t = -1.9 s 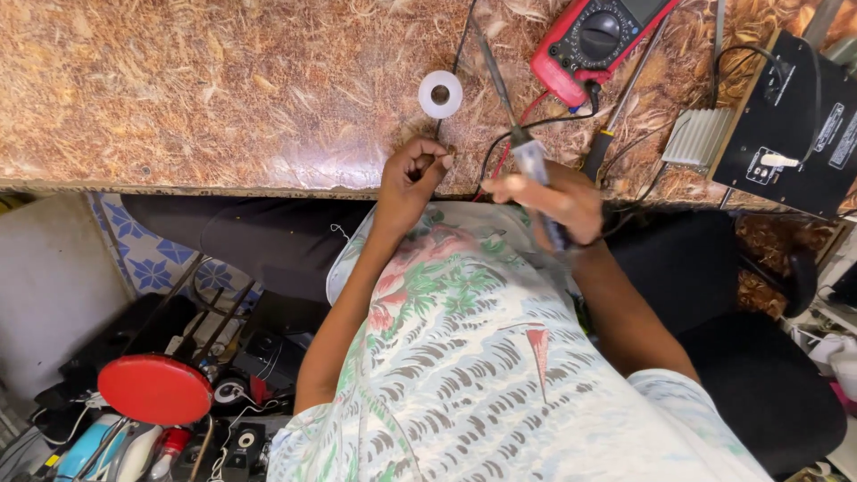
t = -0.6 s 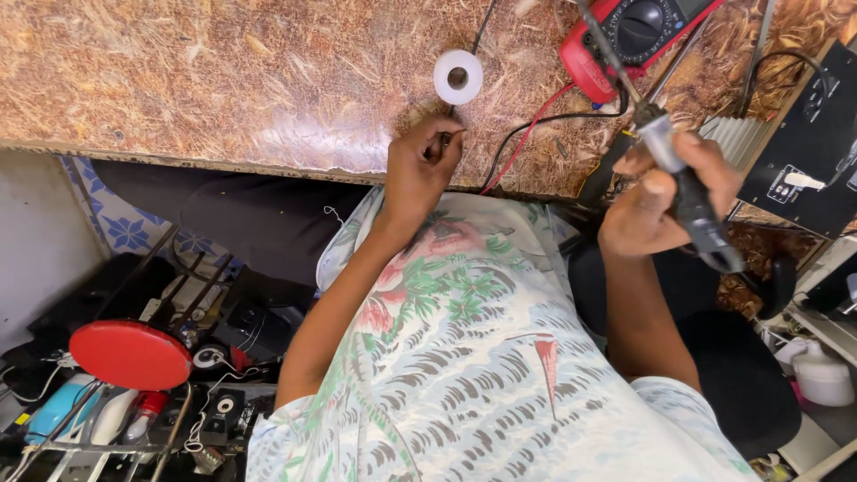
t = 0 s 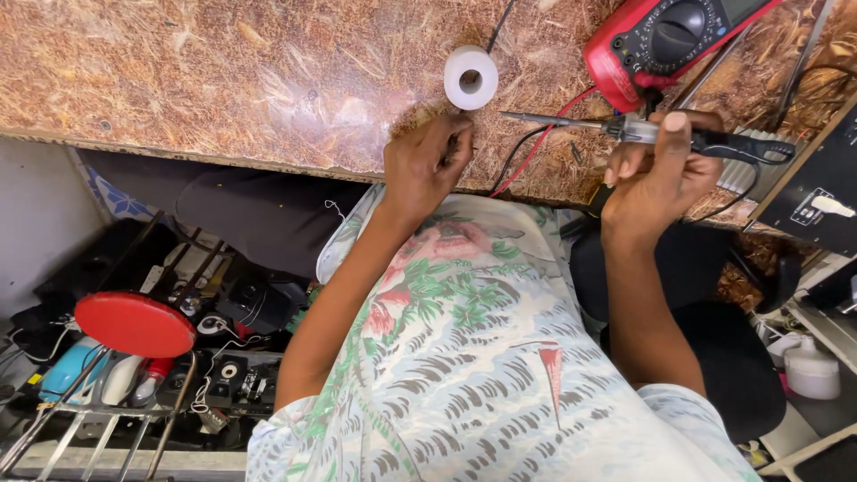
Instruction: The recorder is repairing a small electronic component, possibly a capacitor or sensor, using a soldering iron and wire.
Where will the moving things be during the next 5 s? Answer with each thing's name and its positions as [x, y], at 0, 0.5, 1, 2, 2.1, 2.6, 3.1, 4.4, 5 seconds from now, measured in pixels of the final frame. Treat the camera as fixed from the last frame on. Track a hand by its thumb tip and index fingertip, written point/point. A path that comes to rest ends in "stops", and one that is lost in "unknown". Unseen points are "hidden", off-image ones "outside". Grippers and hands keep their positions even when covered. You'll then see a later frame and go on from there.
soldering iron: [639, 131] [620, 130] [611, 132] [609, 132] [616, 133] [616, 137] [607, 141] [611, 144] [615, 143]
small silver component with wire leads: [471, 119] hidden hidden hidden hidden [470, 137] stops
right hand: [679, 119]/[665, 130] [654, 114]/[642, 133] [646, 117]/[636, 131] [646, 118]/[631, 129] [656, 117]/[636, 130] [660, 120]/[628, 136] [647, 124]/[623, 139] [652, 129]/[626, 142] [658, 127]/[631, 140]

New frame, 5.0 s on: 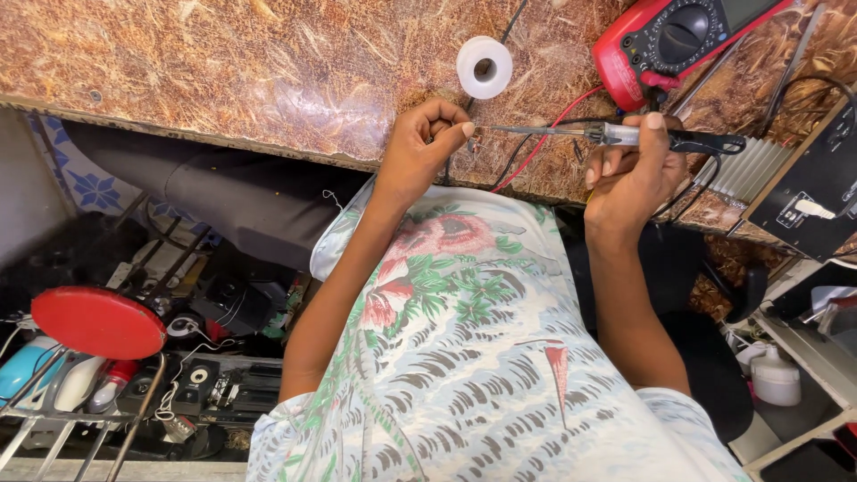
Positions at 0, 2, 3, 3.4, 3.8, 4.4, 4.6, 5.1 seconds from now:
soldering iron: [619, 135] hidden outside outside outside hidden hidden hidden
small silver component with wire leads: [479, 129] [490, 112] hidden hidden hidden hidden hidden [540, 71]
left hand: [469, 128]/[466, 128] [493, 129]/[495, 124] [510, 104]/[506, 107] [517, 93]/[513, 96] [498, 112]/[494, 114] [527, 62]/[528, 63] [542, 64]/[542, 65] [538, 74]/[538, 77]

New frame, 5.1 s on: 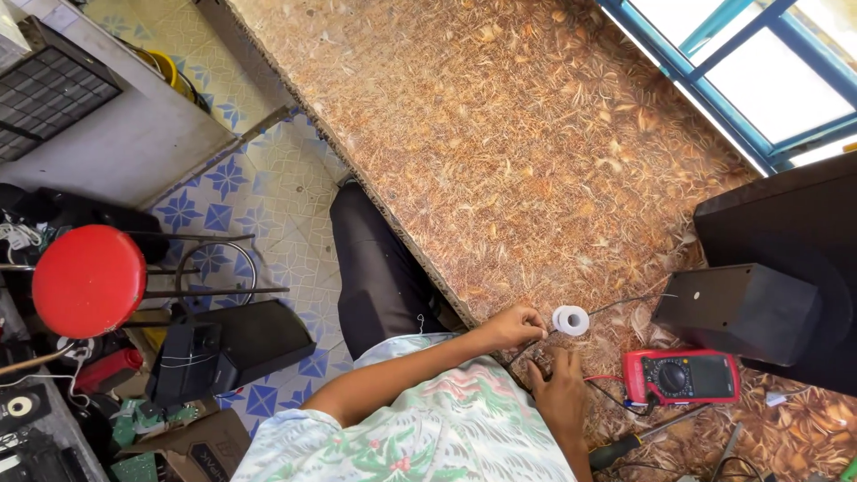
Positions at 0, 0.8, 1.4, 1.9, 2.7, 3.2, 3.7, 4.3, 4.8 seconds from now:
small silver component with wire leads: [546, 335] [559, 325] [557, 312] [563, 315] [547, 323] [544, 320] [555, 328] [546, 335] [548, 330]
small black chip with pins: hidden hidden [525, 320] [510, 317] [497, 317] [488, 317] hidden hidden hidden
left hand: [545, 335]/[542, 336] [539, 297]/[548, 323] [526, 289]/[553, 301] [532, 321]/[542, 284] [521, 315]/[528, 301] [521, 316]/[533, 312] [522, 313]/[535, 311] [533, 332]/[545, 326] [531, 332]/[543, 326]
right hand: [530, 363]/[549, 351] [547, 332]/[564, 327] [542, 317]/[565, 310] [552, 324]/[576, 303] [554, 345]/[563, 319] [554, 330]/[557, 314] [568, 324]/[572, 307] [543, 333]/[546, 316] [553, 333]/[559, 322]

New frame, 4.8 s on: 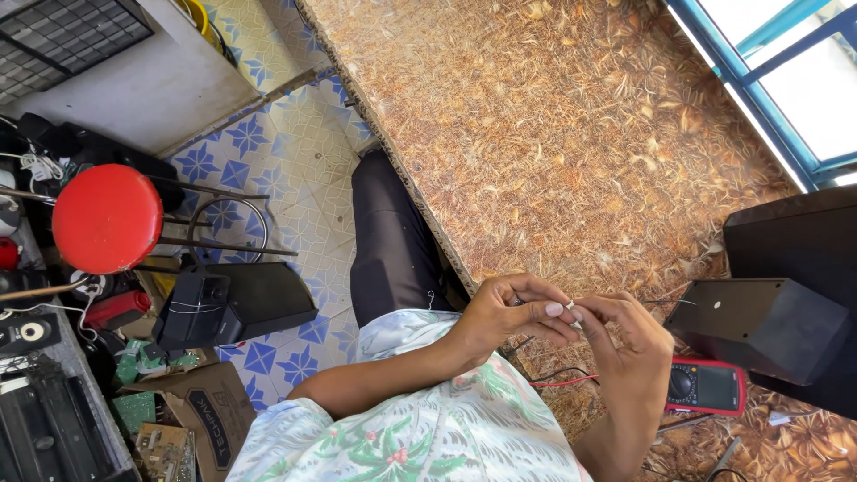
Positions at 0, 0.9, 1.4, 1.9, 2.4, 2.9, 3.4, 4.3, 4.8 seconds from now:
small silver component with wire leads: [572, 308] hidden hidden hidden hidden hidden hidden hidden [514, 252]
small black chip with pins: hidden hidden hidden hidden [523, 299] [516, 292] [471, 246] [424, 237] [467, 280]
left hand: [554, 307]/[565, 303] [544, 291]/[568, 277] [544, 291]/[565, 276] [542, 288]/[563, 272] [532, 274]/[557, 268] [525, 262]/[550, 259] [467, 214]/[493, 216] [403, 207]/[430, 204] [469, 255]/[482, 249]
right hand: [576, 311]/[585, 301] [573, 299]/[583, 287] [566, 300]/[578, 287] [567, 298]/[579, 286] [564, 291]/[575, 281] [565, 288]/[582, 279] [555, 285]/[561, 280] [454, 239]/[462, 210] [506, 260]/[517, 241]

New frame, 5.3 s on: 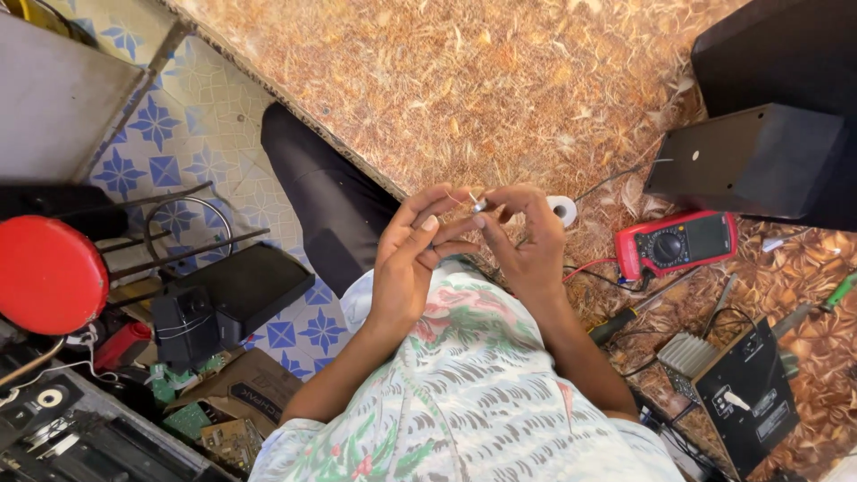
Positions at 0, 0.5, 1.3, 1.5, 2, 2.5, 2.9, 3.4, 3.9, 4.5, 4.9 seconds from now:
small silver component with wire leads: [479, 205] [464, 210] [467, 210] [470, 206] [474, 203] [494, 207] [495, 207] [497, 207] stops
small black chip with pins: hidden hidden [429, 248] [430, 244] [434, 241] [448, 243] [458, 244] [466, 248] stops
left hand: [428, 218]/[444, 187] [428, 222]/[443, 187] [423, 221]/[445, 184] [417, 216]/[448, 182] [385, 208]/[455, 179] [404, 209]/[466, 180] [414, 216]/[462, 192] [459, 253]/[467, 223] [459, 246]/[467, 234] [452, 244]/[459, 237] [451, 251]/[463, 241]
right hand: [480, 215]/[494, 195] [471, 222]/[475, 201] [476, 219]/[480, 203] [476, 218]/[482, 200] [456, 252]/[473, 238] [451, 267]/[435, 237] [458, 261]/[465, 244] [468, 257]/[486, 242] [469, 257]/[488, 242] [461, 258]/[486, 241] [467, 252]/[485, 243]

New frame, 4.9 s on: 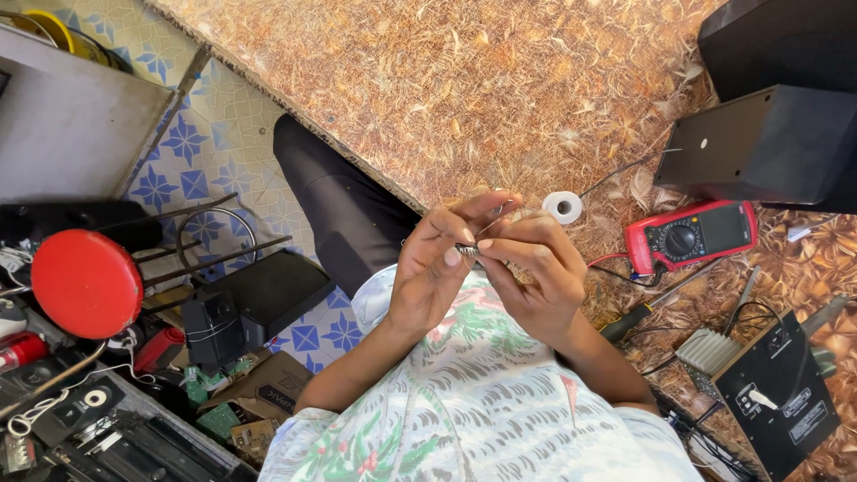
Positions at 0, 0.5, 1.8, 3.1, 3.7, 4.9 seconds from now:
small silver component with wire leads: [505, 206] [505, 214] hidden hidden [507, 229] [507, 239]
small black chip with pins: [467, 249] [471, 253] [481, 247] [488, 246] [461, 245] [477, 269]
left hand: [453, 251]/[466, 240] [448, 248]/[478, 238] [464, 248]/[485, 233] [472, 252]/[493, 237] [445, 254]/[482, 245] [466, 287]/[489, 263]
right hand: [472, 251]/[488, 242] [477, 251]/[493, 246] [475, 265]/[484, 227] [479, 260]/[497, 230] [503, 254]/[531, 240] [492, 276]/[506, 265]

